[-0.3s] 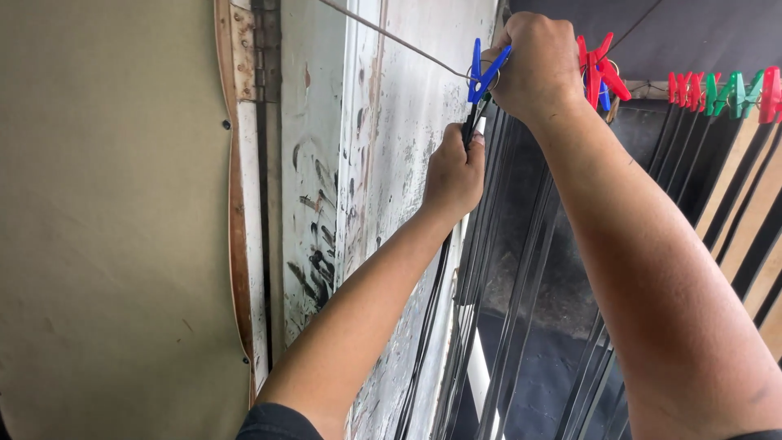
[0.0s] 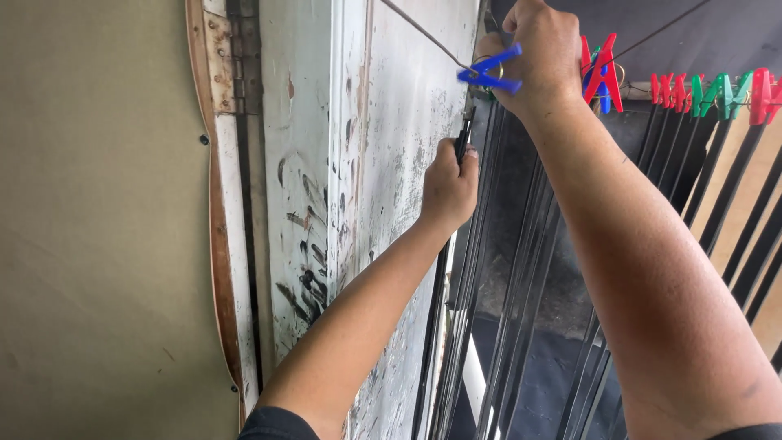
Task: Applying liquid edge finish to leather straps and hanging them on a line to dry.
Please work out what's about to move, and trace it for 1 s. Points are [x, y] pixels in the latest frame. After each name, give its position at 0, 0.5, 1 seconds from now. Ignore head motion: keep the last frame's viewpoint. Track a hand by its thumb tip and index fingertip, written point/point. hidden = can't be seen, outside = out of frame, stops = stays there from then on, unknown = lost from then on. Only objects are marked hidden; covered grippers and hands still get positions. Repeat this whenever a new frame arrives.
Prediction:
blue clothespin: [489, 72] [477, 104] [492, 107]
left hand: [471, 149]/[472, 157] [493, 154]/[485, 156] [483, 149]/[483, 155]
right hand: [499, 43]/[510, 37] [475, 61]/[498, 72] [500, 69]/[517, 74]

